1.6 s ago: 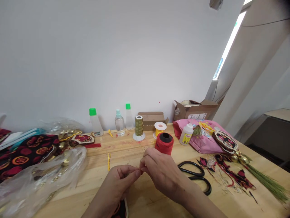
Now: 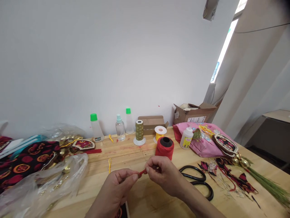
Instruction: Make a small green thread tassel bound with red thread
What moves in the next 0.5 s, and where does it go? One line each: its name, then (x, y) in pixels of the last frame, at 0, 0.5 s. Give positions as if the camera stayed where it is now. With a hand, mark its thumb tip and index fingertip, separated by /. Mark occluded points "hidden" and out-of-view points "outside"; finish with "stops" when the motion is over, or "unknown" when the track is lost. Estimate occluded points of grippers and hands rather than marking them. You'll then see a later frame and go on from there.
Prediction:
right hand: (148, 170)/(147, 177) (144, 169)/(142, 171)

